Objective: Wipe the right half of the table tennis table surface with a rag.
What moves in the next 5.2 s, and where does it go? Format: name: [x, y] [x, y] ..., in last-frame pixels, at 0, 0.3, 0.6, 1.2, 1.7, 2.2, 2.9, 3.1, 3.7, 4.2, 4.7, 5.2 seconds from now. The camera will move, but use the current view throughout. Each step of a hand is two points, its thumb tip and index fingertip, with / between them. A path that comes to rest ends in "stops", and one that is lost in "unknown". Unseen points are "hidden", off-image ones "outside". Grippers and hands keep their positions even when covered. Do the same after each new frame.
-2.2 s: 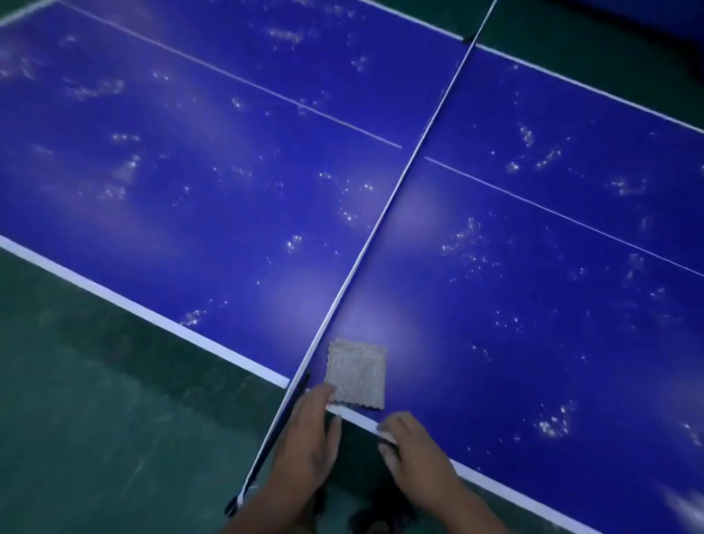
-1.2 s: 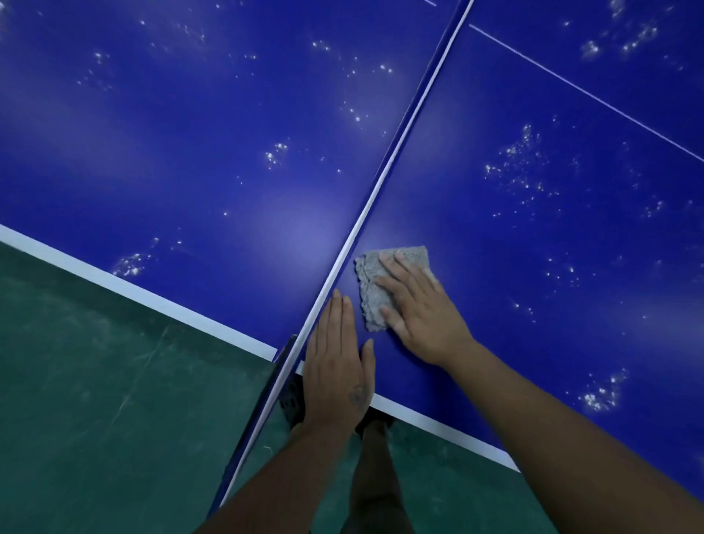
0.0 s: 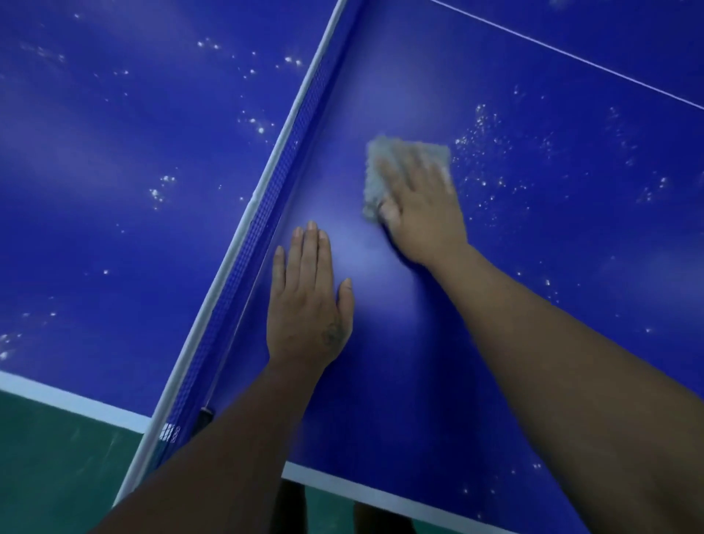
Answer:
gray folded rag: [407, 182] [463, 145] [470, 131] [441, 92] [504, 59] [535, 70] [539, 117] [502, 133] [472, 188] [528, 196] [467, 211] [528, 231]
left hand: [340, 276]/[314, 231] [358, 236]/[328, 193] [373, 196]/[341, 155] [370, 194]/[341, 153] [371, 195]/[342, 154] [369, 197]/[342, 155] [370, 194]/[345, 153] [372, 194]/[346, 153] [371, 191]/[347, 155] [360, 266]/[328, 230] [357, 268]/[329, 231] [354, 269]/[327, 232]
right hand: [390, 193]/[391, 147] [438, 149]/[450, 104] [447, 137]/[460, 92] [418, 107]/[426, 64] [472, 57]/[501, 24] [508, 62]/[541, 34] [513, 109]/[544, 83] [469, 138]/[486, 101] [439, 195]/[448, 155] [493, 195]/[514, 162] [426, 229]/[438, 182] [494, 238]/[513, 203]

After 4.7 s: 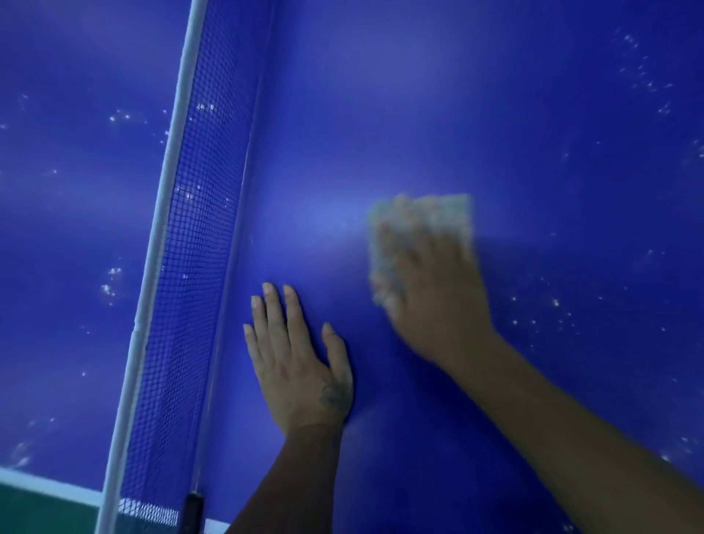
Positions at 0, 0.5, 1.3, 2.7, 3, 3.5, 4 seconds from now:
gray folded rag: [421, 247] [509, 254] [435, 328] [486, 434] [434, 510] outside [611, 525]
left hand: [317, 326]/[278, 293] [314, 328]/[276, 293] [315, 327]/[276, 294] [327, 331]/[291, 292] [375, 358]/[366, 310] [433, 387]/[438, 345] [479, 401]/[466, 347]
right hand: [383, 270]/[387, 211] [473, 262]/[491, 212] [398, 337]/[416, 284] [458, 439]/[483, 389] [395, 518]/[407, 467] [486, 531]/[483, 489] [565, 505]/[596, 463]

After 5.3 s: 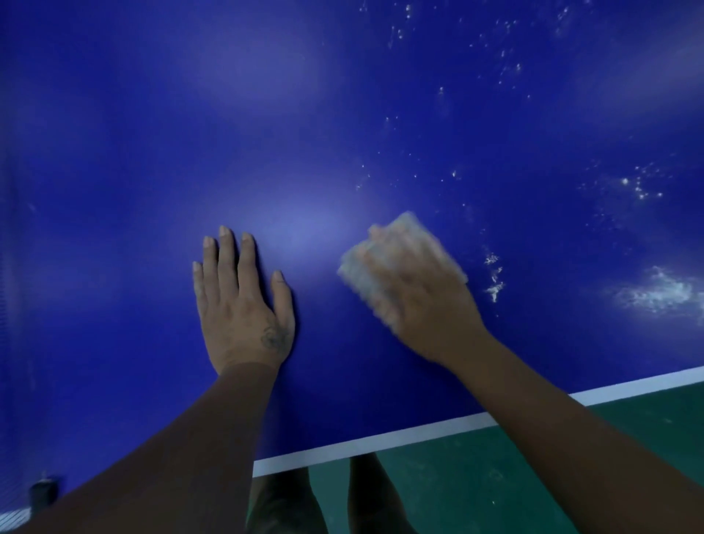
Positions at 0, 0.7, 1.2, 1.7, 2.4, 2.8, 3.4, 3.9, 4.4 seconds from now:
gray folded rag: [401, 272] [404, 195] [346, 181] [385, 107] [313, 68] [275, 12] outside outside outside
left hand: [269, 271]/[234, 234] [268, 270]/[233, 234] [267, 271]/[234, 237] [257, 171]/[227, 141] [248, 141]/[217, 108] [250, 143]/[220, 111] [252, 152]/[222, 116] stops
right hand: [378, 282]/[366, 243] [380, 194]/[385, 149] [319, 190]/[313, 147] [353, 102]/[370, 58] [286, 75]/[283, 36] [247, 15]/outside outside outside outside

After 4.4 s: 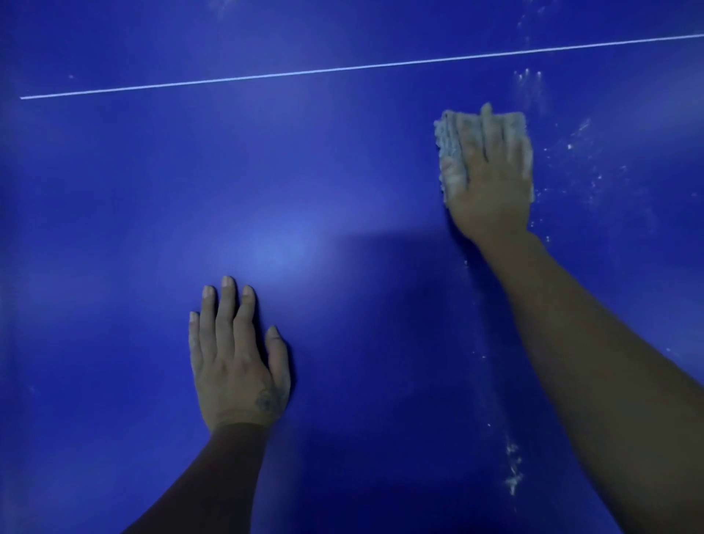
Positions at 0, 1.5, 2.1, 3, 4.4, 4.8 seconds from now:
gray folded rag: [484, 157] [444, 338] [454, 416] [494, 429] [615, 450] [633, 453]
left hand: [263, 328]/[235, 291] [264, 334]/[241, 299] [370, 409]/[347, 365] [368, 409]/[349, 364] [482, 399]/[458, 356] [496, 398]/[466, 354]
right hand: [454, 151]/[467, 107] [415, 340]/[420, 299] [424, 425]/[418, 381] [464, 438]/[472, 394] [583, 448]/[600, 404] [599, 452]/[604, 407]

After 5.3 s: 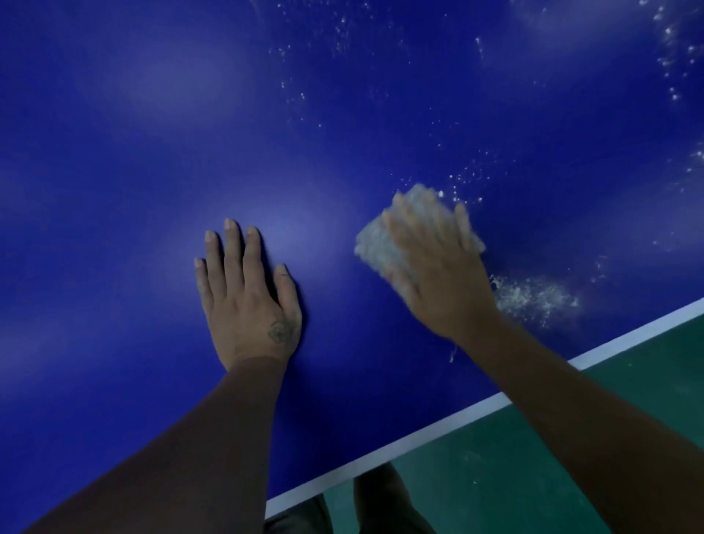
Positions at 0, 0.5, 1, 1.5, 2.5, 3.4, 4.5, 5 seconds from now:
gray folded rag: [419, 244] [411, 208] [362, 167] [299, 164] [331, 22] [261, 61] outside [292, 21]
left hand: [272, 264]/[239, 229] [270, 265]/[240, 229] [266, 264]/[237, 228] [269, 267]/[237, 231] [223, 134]/[176, 115] [223, 143]/[178, 120] stops
right hand: [393, 256]/[397, 204] [382, 220]/[387, 169] [338, 176]/[330, 129] [275, 186]/[259, 142] [305, 29]/outside [233, 82]/[219, 38] outside [265, 41]/outside

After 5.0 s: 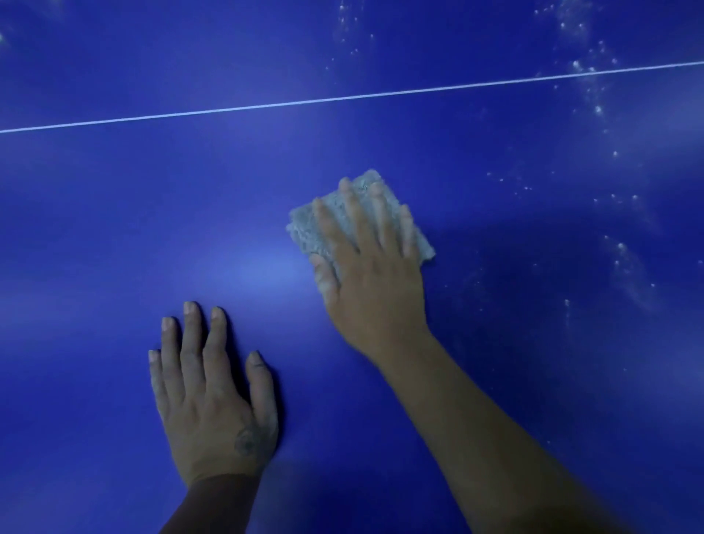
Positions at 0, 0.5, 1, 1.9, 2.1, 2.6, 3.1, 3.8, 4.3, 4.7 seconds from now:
gray folded rag: [361, 237] [479, 254] [422, 357] [445, 457] [505, 441] [453, 490] [483, 501] outside [558, 512] outside
left hand: [244, 356]/[205, 314] [244, 355]/[204, 313] [246, 356]/[206, 314] [305, 491]/[274, 441] [307, 489]/[276, 439] [305, 491]/[275, 442] [308, 494]/[275, 445] stops
right hand: [324, 252]/[328, 197] [440, 259]/[464, 209] [388, 379]/[388, 319] [410, 479]/[404, 416] [469, 452]/[469, 395] [424, 521]/[403, 467] [457, 520]/[440, 471] [483, 529]/[491, 470] [531, 501]/[563, 451] outside

